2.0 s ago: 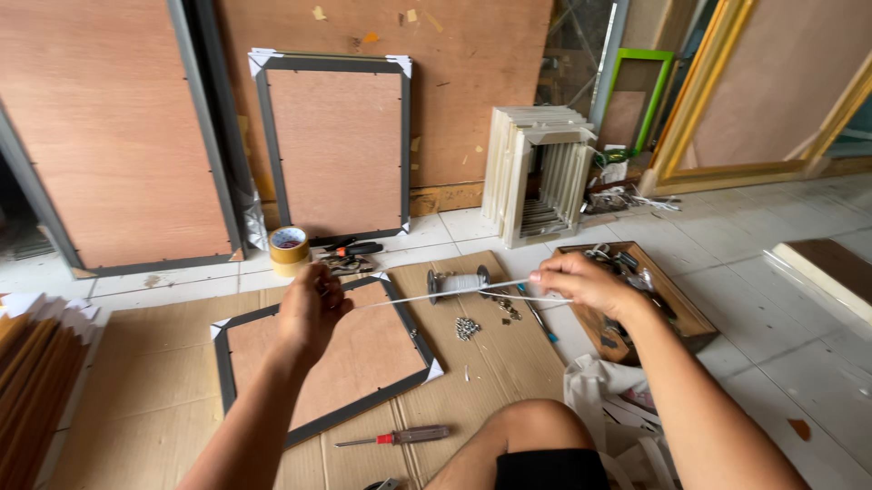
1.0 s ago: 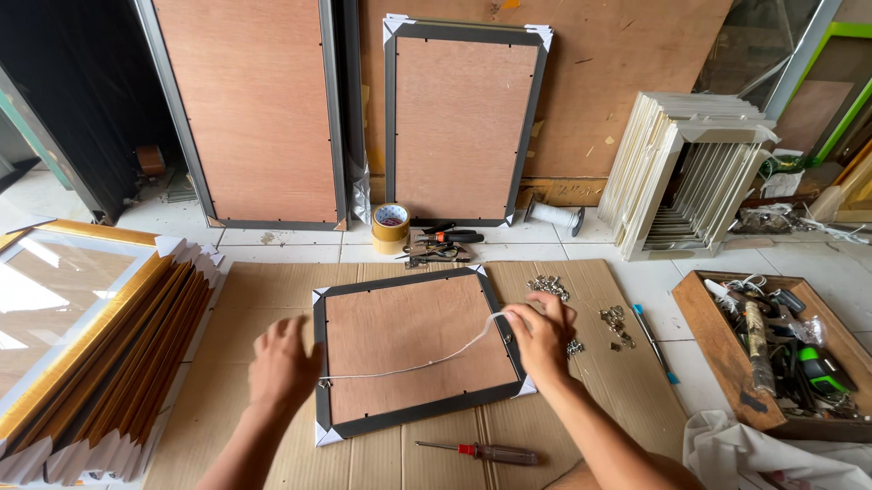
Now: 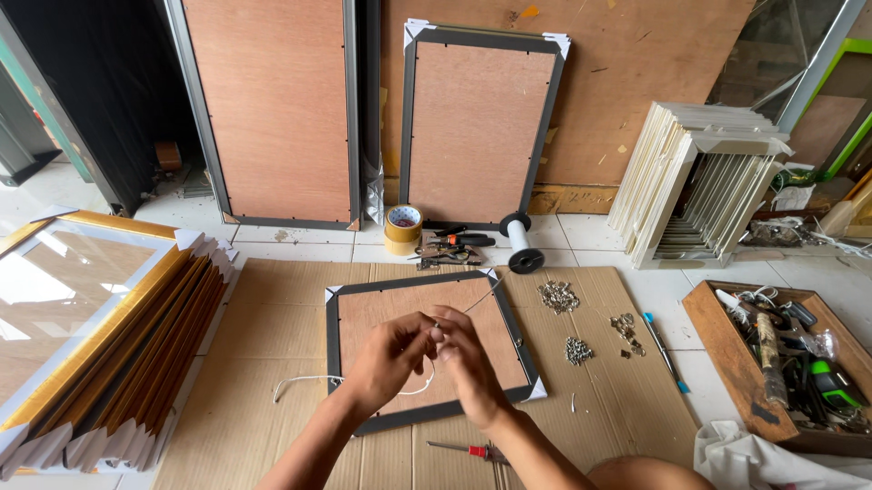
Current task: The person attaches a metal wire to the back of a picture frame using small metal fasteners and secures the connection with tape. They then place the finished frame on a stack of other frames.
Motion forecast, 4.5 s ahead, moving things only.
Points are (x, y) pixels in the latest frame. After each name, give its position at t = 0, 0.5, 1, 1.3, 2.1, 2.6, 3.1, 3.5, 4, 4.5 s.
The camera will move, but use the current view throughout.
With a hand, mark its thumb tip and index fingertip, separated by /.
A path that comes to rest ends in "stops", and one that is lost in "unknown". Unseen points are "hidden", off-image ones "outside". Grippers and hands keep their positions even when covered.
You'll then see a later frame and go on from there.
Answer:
white cord: (409, 392) (347, 275) (286, 325) (385, 382) (321, 374) (318, 379) (314, 366) (316, 363) (327, 360) (325, 363)
black spool of white cord: (520, 242) (512, 282) (536, 375) (563, 443) stops
flat metal cutter blade: hidden hidden hidden outside outside outside (449, 414) (446, 416) (482, 359) hidden
left hand: (439, 334)/(436, 353) (228, 251)/(244, 253) (94, 318)/(119, 315) (384, 338)/(371, 307) (408, 448)/(413, 468) (399, 437)/(407, 453) (412, 411)/(413, 425) (413, 380)/(414, 396) (427, 381)/(429, 397) (415, 363)/(419, 380)
right hand: (445, 345)/(421, 330) (393, 287)/(386, 287) (439, 343)/(437, 351) (449, 396)/(445, 400) outside outside/(448, 484) (468, 402)/(472, 408) (437, 410)/(477, 438) (482, 365)/(468, 361) (458, 386)/(453, 402)

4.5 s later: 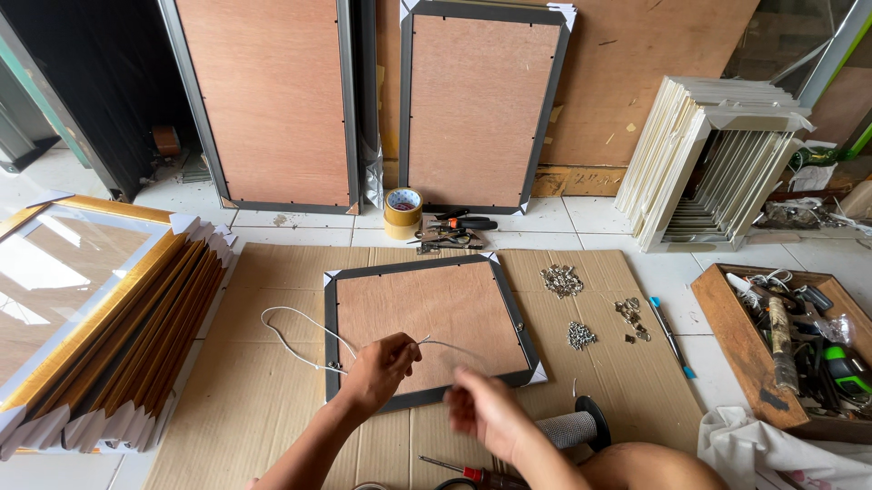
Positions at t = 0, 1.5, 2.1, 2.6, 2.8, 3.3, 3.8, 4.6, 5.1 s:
white cord: (320, 347) (352, 375) (357, 380) (359, 380) (358, 380) (354, 381) (396, 381) (408, 389) (421, 379)
flat metal cutter blade: hidden (452, 330) (458, 355) (456, 351) (451, 350) (459, 349) (416, 444) (422, 470) (422, 470)
left hand: (412, 347)/(416, 364) (433, 359)/(425, 356) (449, 347)/(442, 367) (441, 346)/(429, 366) (437, 354)/(424, 366) (441, 353)/(425, 369) (404, 336)/(414, 348) (433, 352)/(446, 366) (396, 351)/(400, 342)
right hand: (457, 370)/(451, 386) (468, 360)/(480, 365) (467, 341)/(447, 391) (478, 359)/(475, 382) (466, 362)/(457, 384) (472, 348)/(474, 362) (429, 455)/(430, 469) (433, 346)/(423, 345) (455, 343)/(446, 343)

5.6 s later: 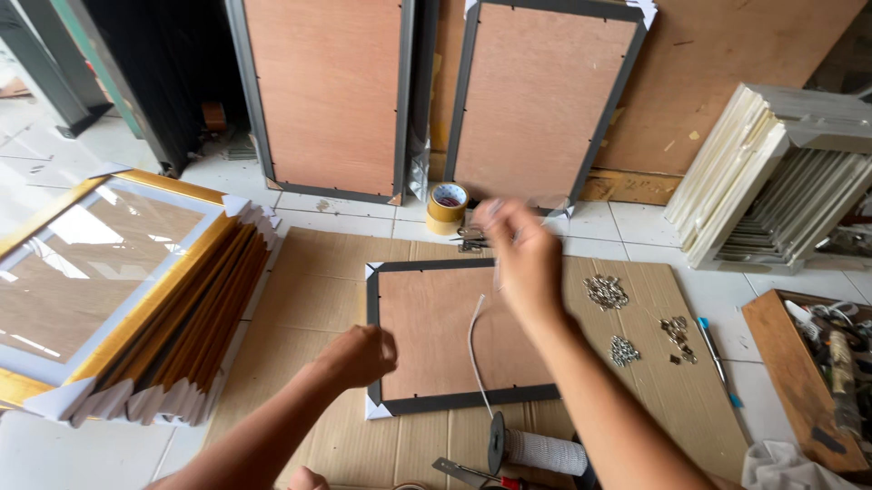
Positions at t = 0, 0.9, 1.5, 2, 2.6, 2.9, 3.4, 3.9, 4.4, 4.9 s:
white cord: (450, 306) (472, 312) (477, 312) (474, 312) (475, 311) (476, 309) (475, 309) (478, 307) (467, 314) (414, 362)
left hand: (391, 362)/(395, 360) (369, 366)/(382, 363) (382, 368)/(392, 354) (383, 371)/(388, 357) (381, 370)/(387, 355) (383, 364)/(378, 348) (379, 356)/(376, 357) (377, 356)/(379, 350) (377, 333)/(376, 330) (386, 315)/(387, 316)
right hand: (489, 209)/(483, 219) (399, 345)/(400, 352) (390, 347)/(392, 350) (388, 367)/(387, 361) (387, 361)/(384, 353) (384, 362)/(384, 350) (387, 361)/(383, 358) (381, 361)/(385, 349) (401, 361)/(401, 367) (428, 361)/(428, 361)

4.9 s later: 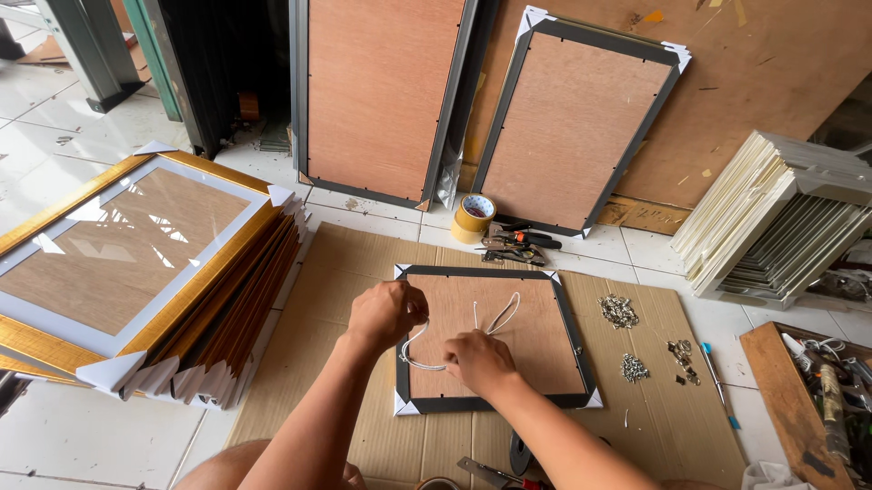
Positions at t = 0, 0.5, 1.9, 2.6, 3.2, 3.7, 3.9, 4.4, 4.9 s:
white cord: (443, 365) (434, 346) (495, 271) (507, 291) (526, 370) (449, 368) (511, 381) (458, 369) (461, 366)
left hand: (422, 317)/(422, 318) (429, 311)/(431, 312) (422, 347)/(430, 339) (414, 378)/(426, 343) (463, 349)/(468, 342) (559, 349)/(556, 361) (560, 350)/(552, 356) (569, 354)/(568, 356) (578, 353)/(580, 355)
right hand: (452, 365)/(453, 365) (462, 335)/(464, 346) (588, 224)/(585, 209) (628, 247)/(617, 240) (605, 354)/(608, 347) (581, 365)/(584, 364) (581, 368)/(582, 364) (587, 368)/(591, 363) (592, 368)/(594, 362)

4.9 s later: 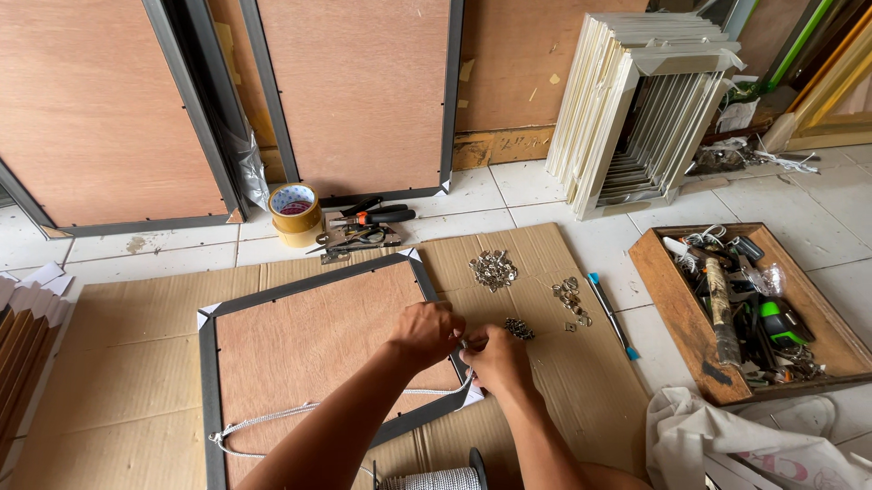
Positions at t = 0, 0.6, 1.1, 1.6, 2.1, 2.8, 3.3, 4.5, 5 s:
white cord: (311, 407) (387, 392) (334, 404) (334, 402) (337, 397) (326, 406) (322, 410) (307, 414) (305, 413)
left hand: (452, 337)/(457, 337) (434, 340)/(446, 336) (435, 346)/(442, 319) (448, 350)/(447, 329) (442, 338)/(454, 336) stops
right hand: (464, 353)/(470, 343) (465, 346)/(469, 344) (473, 324)/(475, 329) (481, 326)/(480, 331) (465, 337)/(467, 338) (452, 350)/(466, 333) (460, 346)/(468, 326) (448, 343)/(468, 328) (453, 349)/(459, 341)

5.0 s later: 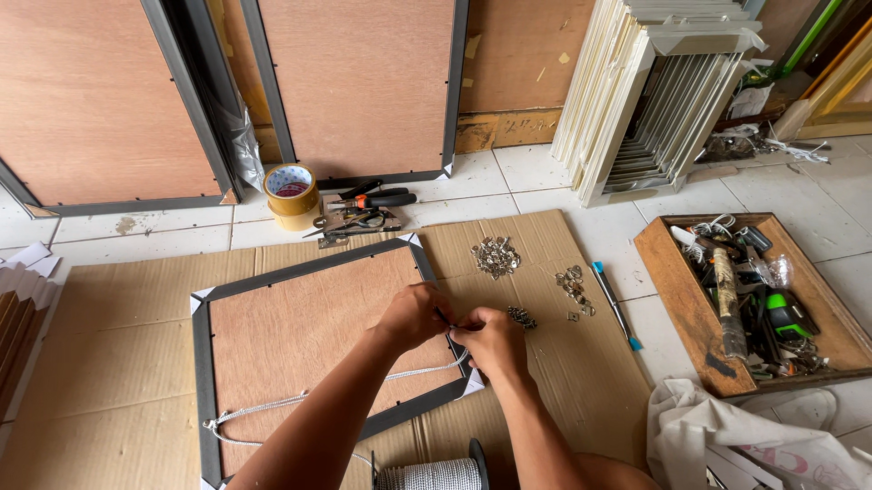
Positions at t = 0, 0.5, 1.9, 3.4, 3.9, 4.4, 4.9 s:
white cord: (302, 397) (315, 393) (301, 396) (329, 379) (316, 386) (332, 375) (325, 380)

